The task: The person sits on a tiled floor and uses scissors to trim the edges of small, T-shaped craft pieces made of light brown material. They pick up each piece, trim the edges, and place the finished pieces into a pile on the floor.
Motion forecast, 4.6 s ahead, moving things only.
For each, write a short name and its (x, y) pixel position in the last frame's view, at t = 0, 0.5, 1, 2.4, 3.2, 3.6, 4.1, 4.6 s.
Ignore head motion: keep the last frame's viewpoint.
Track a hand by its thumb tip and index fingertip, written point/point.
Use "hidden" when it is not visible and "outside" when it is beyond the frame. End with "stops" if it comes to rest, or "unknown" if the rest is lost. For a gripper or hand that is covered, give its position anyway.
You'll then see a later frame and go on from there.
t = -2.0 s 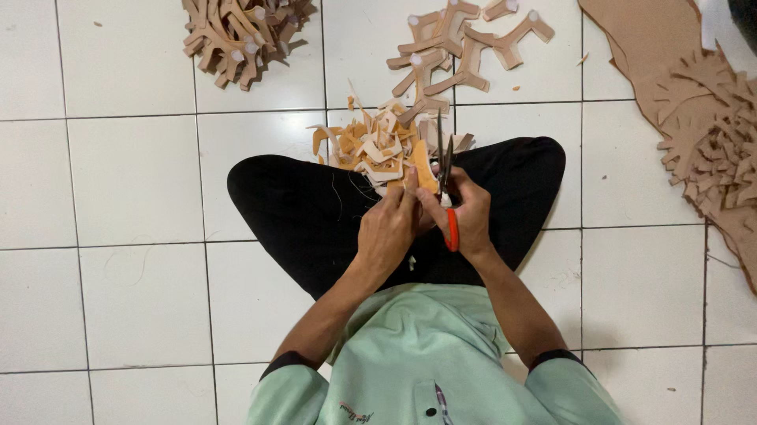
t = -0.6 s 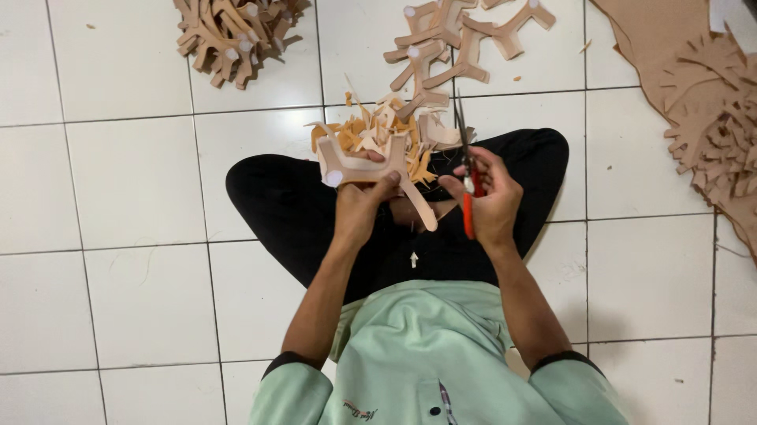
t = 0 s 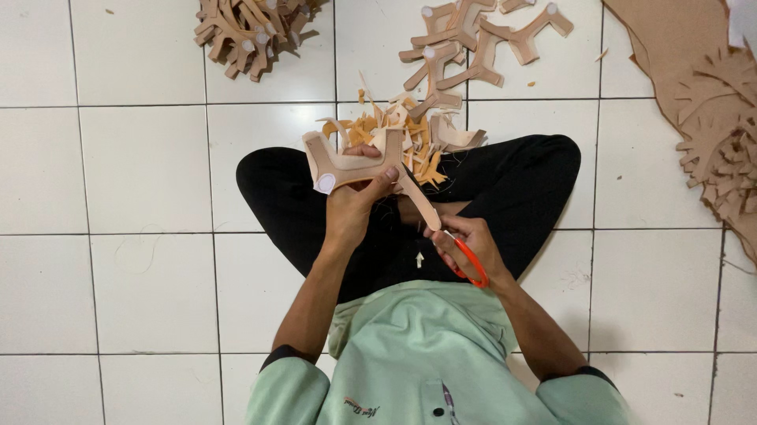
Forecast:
orange-handled scissors: (442, 229) (437, 224) (445, 213) (504, 165) (453, 206) (454, 207) (472, 203) (471, 179)
light brown branched craft piece: (364, 170) (365, 167) (371, 176) (445, 146) (410, 186) (411, 185) (421, 165) (416, 172)
left hand: (393, 171)/(376, 155) (384, 165)/(381, 148) (392, 179)/(397, 159) (404, 193)/(404, 178) (376, 166)/(380, 172) (381, 165)/(386, 167) (381, 165)/(383, 160) (388, 169)/(386, 163)
right hand: (434, 232)/(427, 238) (438, 233)/(424, 233) (448, 214)/(432, 225) (469, 167)/(483, 151) (441, 210)/(456, 191) (432, 219)/(458, 193) (438, 216)/(458, 184) (438, 191)/(451, 176)

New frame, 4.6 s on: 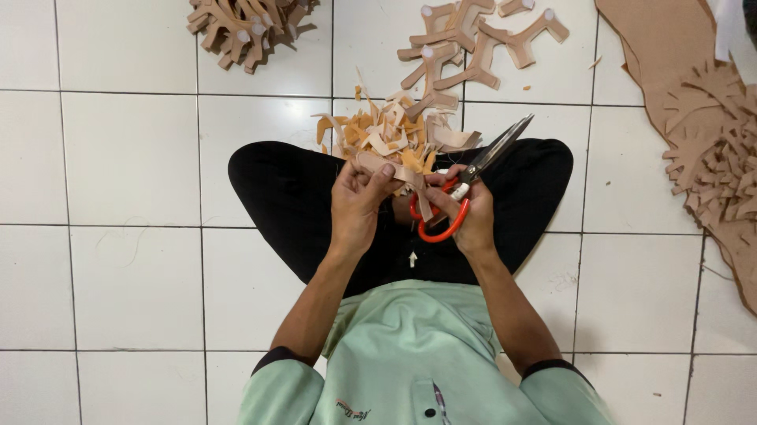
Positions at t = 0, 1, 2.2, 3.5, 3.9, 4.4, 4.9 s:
orange-handled scissors: (466, 179) (486, 173) (463, 193) (451, 195) (480, 179) (514, 172) (503, 186)
light brown branched craft piece: (412, 171) (411, 137) (462, 169) (438, 208) (437, 187) (420, 177) (392, 195)
left hand: (384, 167)/(382, 161) (370, 149)/(367, 146) (439, 179)/(442, 170) (431, 192)/(431, 182) (429, 189)/(422, 178) (398, 182)/(383, 159) (435, 193)/(434, 183)
right hand: (433, 191)/(446, 176) (458, 174)/(474, 167) (445, 182)/(464, 173) (437, 185)/(456, 173) (443, 189)/(465, 171) (475, 176)/(493, 163) (465, 189)/(480, 177)

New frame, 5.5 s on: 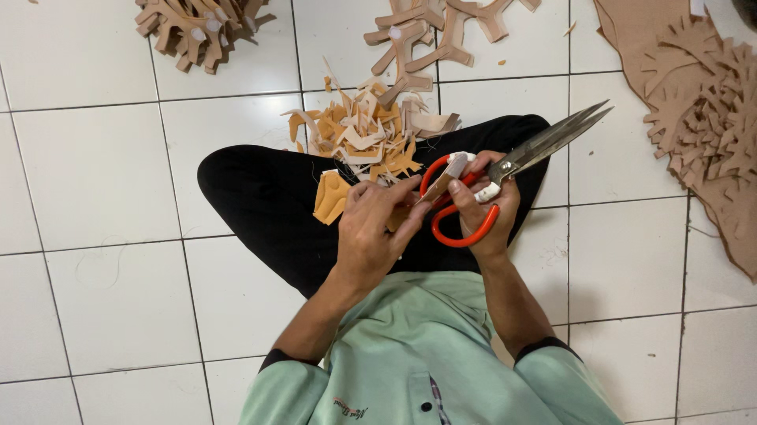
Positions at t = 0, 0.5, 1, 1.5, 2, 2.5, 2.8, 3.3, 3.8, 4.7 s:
orange-handled scissors: (494, 175) (498, 178) (480, 193) (479, 184) (495, 173) (496, 177) (495, 181) (477, 204) (481, 211) (462, 190)
light brown branched craft piece: (373, 198) (401, 197) (411, 204) (372, 161) (374, 158) (362, 164) (367, 158) (382, 144) (388, 143) (402, 151)
left hand: (426, 206)/(416, 180) (424, 204)/(415, 179) (391, 184)/(396, 162) (416, 202)/(411, 190) (402, 194)/(366, 162) (398, 199)/(362, 179) (400, 196)/(376, 180) (429, 198)/(418, 185) (418, 208)/(407, 202) (382, 168)/(373, 155)
right hand: (453, 183)/(474, 166) (447, 180)/(472, 166) (443, 192)/(467, 178) (434, 196)/(453, 175) (447, 184)/(467, 164) (447, 187)/(468, 168) (444, 188)/(468, 172) (433, 202)/(458, 189) (433, 208)/(460, 197) (427, 192)/(446, 180)

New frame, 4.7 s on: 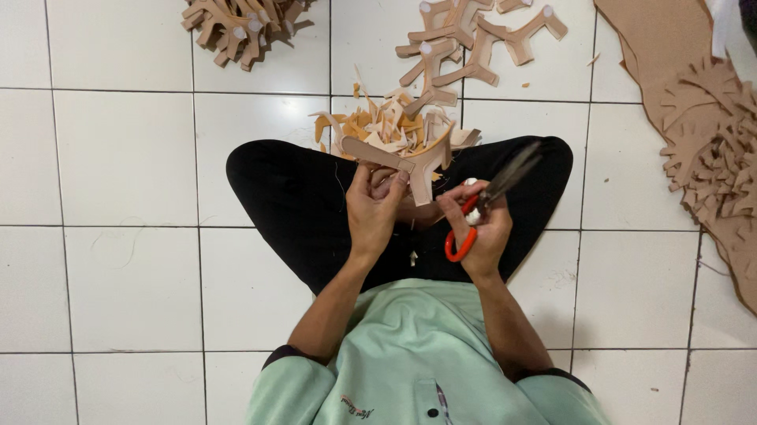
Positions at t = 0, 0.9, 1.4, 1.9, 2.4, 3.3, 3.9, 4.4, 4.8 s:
orange-handled scissors: (479, 203) (430, 220) (432, 222) (426, 225) (437, 226) (436, 237) (428, 222) (424, 221) (429, 228)
light brown branched craft piece: (423, 159) (405, 129) (409, 131) (402, 132) (406, 146) (395, 147) (407, 159) (400, 172) (407, 181)
left hand: (403, 175)/(394, 161) (387, 159)/(378, 132) (392, 163)/(382, 137) (389, 164)/(379, 142) (394, 192)/(392, 192) (391, 176)/(393, 152) (409, 187)/(397, 147) (393, 164)/(389, 154) (398, 169)/(388, 133)
right hand: (445, 201)/(464, 192) (427, 229)/(412, 227) (428, 229)/(423, 242) (427, 231)/(414, 239) (420, 229)/(426, 229) (432, 243)/(427, 257) (429, 227)/(416, 238) (427, 230)/(412, 239) (432, 230)/(423, 250)

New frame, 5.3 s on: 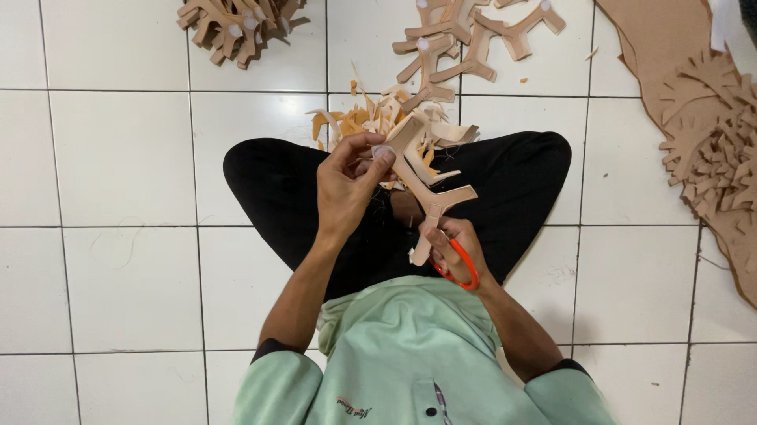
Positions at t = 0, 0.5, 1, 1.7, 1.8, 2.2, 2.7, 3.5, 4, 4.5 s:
orange-handled scissors: (438, 236) (433, 230) (439, 221) (438, 217) (441, 217) (444, 229) (444, 234) (448, 230) (449, 242) (446, 240)
light brown branched craft piece: (409, 179) (414, 179) (434, 183) (376, 193) (374, 194) (364, 173) (377, 181) (387, 201) (382, 211) (385, 211)
left hand: (389, 156)/(384, 139) (388, 158)/(383, 146) (408, 177)/(402, 170) (390, 166)/(381, 162) (389, 166)/(381, 160) (393, 186)/(381, 147) (389, 176)/(382, 163) (393, 194)/(395, 186) (393, 209)/(391, 204) (393, 207)/(393, 204)
right hand: (431, 228)/(422, 243) (430, 230)/(424, 246) (437, 219)/(415, 218) (437, 225)/(426, 227) (438, 224)/(429, 233) (438, 241)/(431, 234) (435, 249)/(439, 254) (426, 252)/(441, 222) (423, 266)/(440, 226) (422, 257)/(442, 229)

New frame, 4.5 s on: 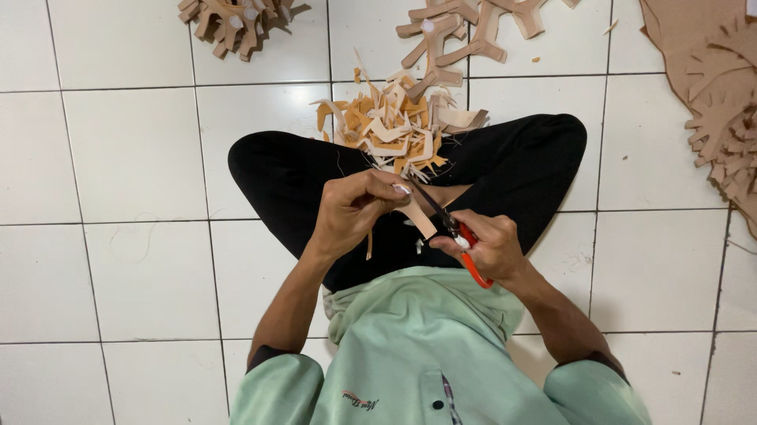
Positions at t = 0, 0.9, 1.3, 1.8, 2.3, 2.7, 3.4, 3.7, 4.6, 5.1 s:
orange-handled scissors: (454, 229) (471, 181) (509, 106) (494, 107) (488, 109) (482, 112) (476, 113) (476, 113) (512, 107) (422, 172)
light brown branched craft piece: (393, 201) outside stops
light brown branched craft piece: (535, 4) (535, 4) (535, 4) (535, 4) outside outside (528, 19) (528, 31) (472, 90) (401, 140)
left hand: (398, 197)/(398, 194) (303, 104)/(296, 99) (346, 60)/(345, 51) (452, 60)/(438, 50) (447, 63)/(427, 58) (466, 12)/outside (468, 29)/(472, 17) (470, 29)/(473, 16) (422, 63)/(427, 56) (403, 130)/(398, 118)
right hand: (430, 247)/(450, 219) (458, 179)/(457, 193) (514, 94)/(489, 104) (506, 91)/(473, 105) (500, 97)/(464, 110) (491, 99)/(460, 111) (483, 101)/(454, 114) (484, 99)/(454, 113) (504, 95)/(489, 101) (403, 167)/(415, 155)

